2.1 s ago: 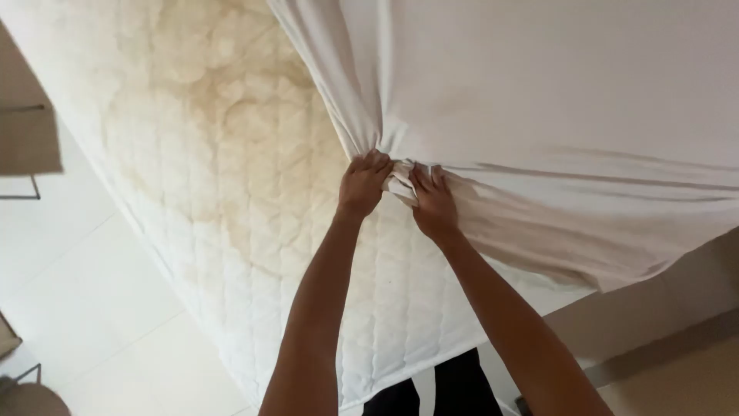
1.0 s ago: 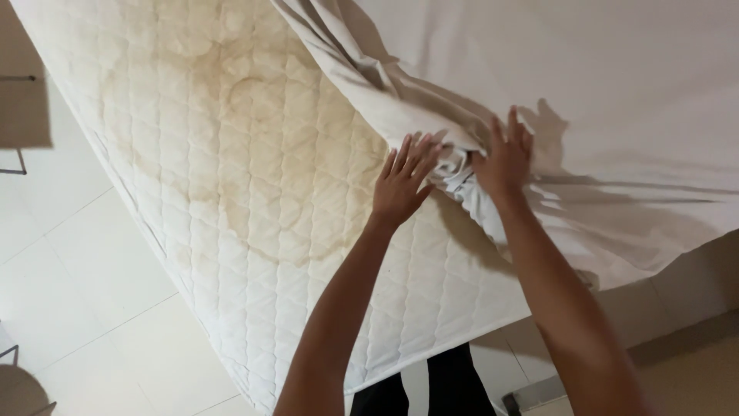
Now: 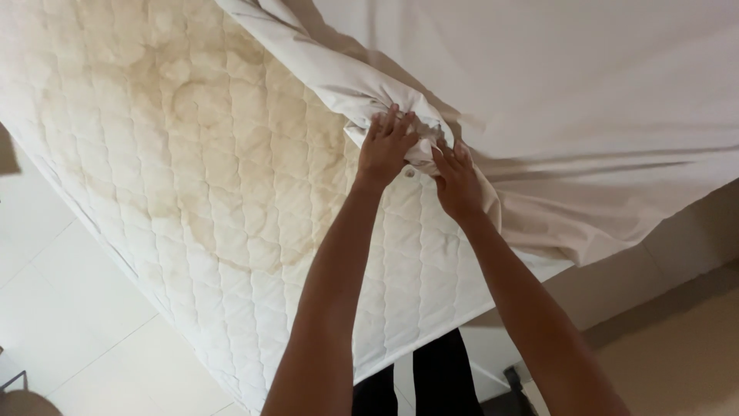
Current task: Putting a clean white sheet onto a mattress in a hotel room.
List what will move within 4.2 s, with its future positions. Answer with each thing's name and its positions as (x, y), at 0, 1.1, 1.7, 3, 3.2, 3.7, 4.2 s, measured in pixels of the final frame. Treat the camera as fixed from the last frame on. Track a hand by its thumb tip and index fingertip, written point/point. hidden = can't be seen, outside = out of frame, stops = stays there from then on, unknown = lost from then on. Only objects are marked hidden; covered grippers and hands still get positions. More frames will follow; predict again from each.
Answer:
white fitted sheet: (543, 98) (474, 135) (475, 165) (469, 156) (472, 160) (477, 172) (475, 169)
left hand: (406, 146)/(413, 135) (324, 265)/(332, 242) (368, 297)/(376, 257) (457, 255)/(474, 237) (458, 281)/(485, 264) (468, 298)/(475, 270) (479, 255)/(487, 234)
right hand: (438, 173)/(434, 145) (363, 270)/(348, 252) (397, 299)/(383, 261) (526, 235)/(535, 200) (524, 256)/(539, 223) (562, 271)/(561, 255) (547, 284)/(551, 265)

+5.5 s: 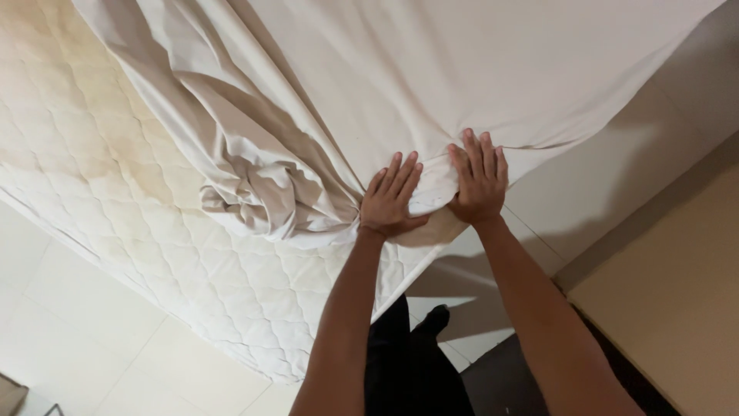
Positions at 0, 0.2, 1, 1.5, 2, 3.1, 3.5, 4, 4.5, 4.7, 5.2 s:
white fitted sheet: (387, 87) (387, 100) (371, 149) (365, 121) (382, 84) (393, 77) (389, 76) (391, 92) (381, 75) (378, 70) (373, 64)
left hand: (427, 214)/(418, 164) (427, 212)/(419, 164) (425, 202)/(411, 165) (414, 169)/(408, 138) (411, 151)/(420, 118) (425, 191)/(442, 176) (426, 189)/(443, 174) (441, 203)/(449, 177) (430, 191)/(451, 180) (429, 194)/(451, 177) (426, 186)/(443, 171)
right hand: (452, 160)/(453, 143) (456, 169)/(456, 146) (447, 172)/(447, 148) (448, 145)/(440, 118) (468, 145)/(458, 120) (496, 143)/(492, 129) (479, 176)/(472, 153) (440, 194)/(466, 170) (491, 147)/(487, 133) (484, 168)/(478, 152) (469, 185)/(466, 160)

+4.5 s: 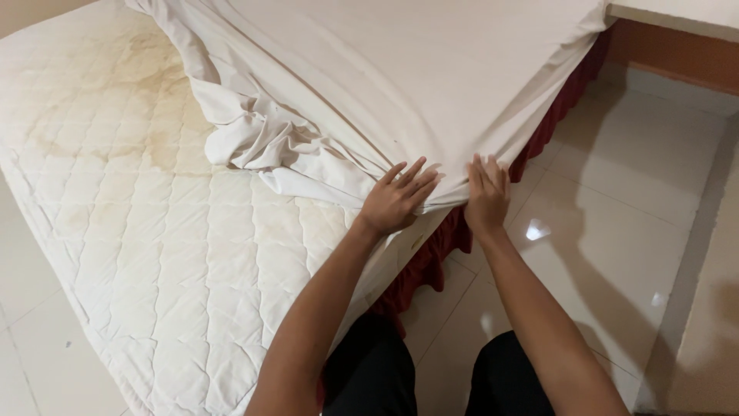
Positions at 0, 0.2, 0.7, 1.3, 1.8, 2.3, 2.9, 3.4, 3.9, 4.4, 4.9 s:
white fitted sheet: (381, 81) (379, 81) (378, 83) (377, 75) (381, 75) (388, 74) (387, 77) (381, 74) (375, 64) (377, 66) (367, 77)
left hand: (418, 199)/(436, 178) (417, 205)/(437, 182) (415, 204)/(432, 189) (421, 207)/(433, 185) (418, 203)/(434, 184) (407, 201)/(430, 182) (399, 179)/(408, 159) (376, 196)/(381, 181) (382, 210)/(384, 180) (333, 177)/(332, 168) (321, 203)/(325, 186)
right hand: (478, 178)/(472, 160) (475, 206)/(466, 181) (463, 231)/(456, 193) (444, 206)/(440, 173) (448, 225)/(437, 195) (449, 229)/(439, 196) (454, 225)/(447, 192) (403, 225)/(410, 171) (389, 210)/(388, 166) (390, 216)/(388, 182) (400, 223)/(387, 191)

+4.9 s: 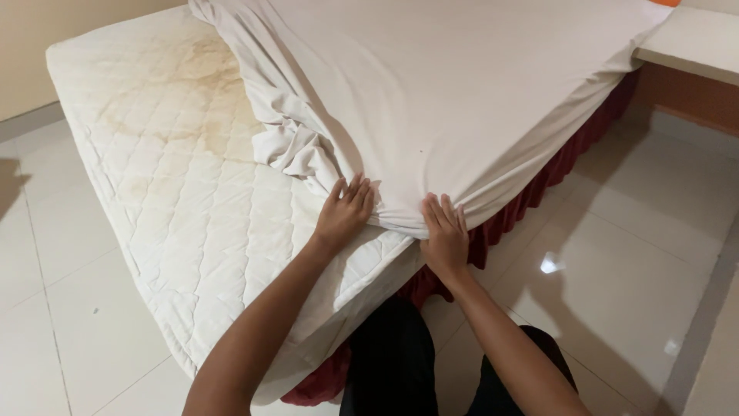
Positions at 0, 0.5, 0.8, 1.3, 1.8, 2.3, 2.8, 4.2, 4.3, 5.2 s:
left hand: (362, 203)/(368, 188) (361, 201)/(363, 183) (367, 197)/(371, 173) (361, 201)/(365, 190) (405, 215)/(428, 190) (434, 215)/(438, 204) (439, 224)/(443, 215) (448, 236)/(461, 219) (456, 243)/(472, 220) (462, 255)/(460, 241)
right hand: (433, 232)/(425, 200) (404, 215)/(390, 185) (400, 228)/(383, 198) (450, 214)/(436, 187) (438, 235)/(444, 187) (451, 212)/(450, 189) (462, 236)/(465, 214) (456, 249)/(469, 224) (449, 255)/(465, 227) (482, 250)/(482, 234)

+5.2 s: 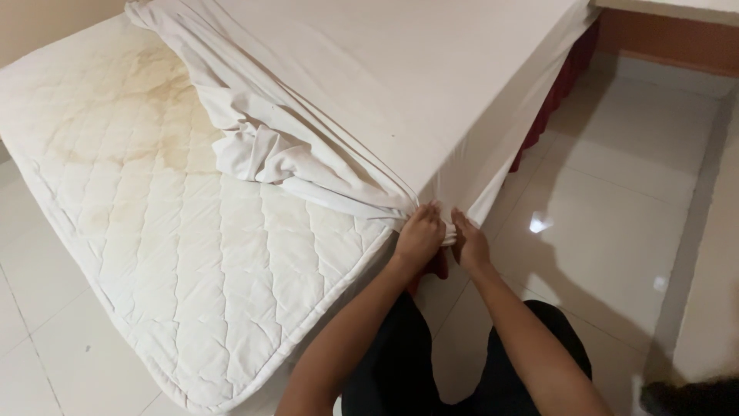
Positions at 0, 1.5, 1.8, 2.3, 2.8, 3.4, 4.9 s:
white fitted sheet: (375, 87) (364, 82) (355, 80) (353, 80) (363, 78) (366, 79) (354, 85)
left hand: (437, 231)/(433, 218) (371, 194)/(393, 163) (369, 187)/(370, 178) (333, 205)/(339, 190) (321, 173)/(321, 167) (297, 198)/(296, 184) (287, 213)/(288, 196)
right hand: (456, 223)/(454, 208) (402, 216)/(396, 175) (399, 206)/(388, 180) (356, 215)/(351, 181) (349, 211)/(341, 177) (352, 213)/(341, 183) (330, 223)/(315, 184)

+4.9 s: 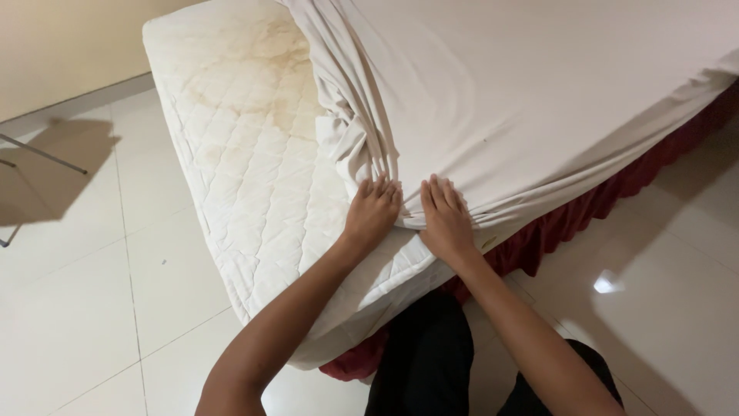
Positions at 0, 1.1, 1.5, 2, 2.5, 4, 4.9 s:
white fitted sheet: (497, 92) (496, 87) (498, 84) (488, 86) (491, 96) (493, 108) (500, 108)
left hand: (390, 202)/(394, 186) (371, 205)/(373, 187) (386, 211)/(394, 180) (422, 216)/(433, 203) (431, 223)/(445, 203) (490, 245)/(498, 222) (488, 202)/(482, 169)
right hand: (428, 223)/(425, 181) (415, 220)/(409, 179) (434, 225)/(435, 180) (459, 222)/(470, 181) (488, 224)/(492, 191) (479, 276)/(501, 240) (501, 207)/(512, 178)

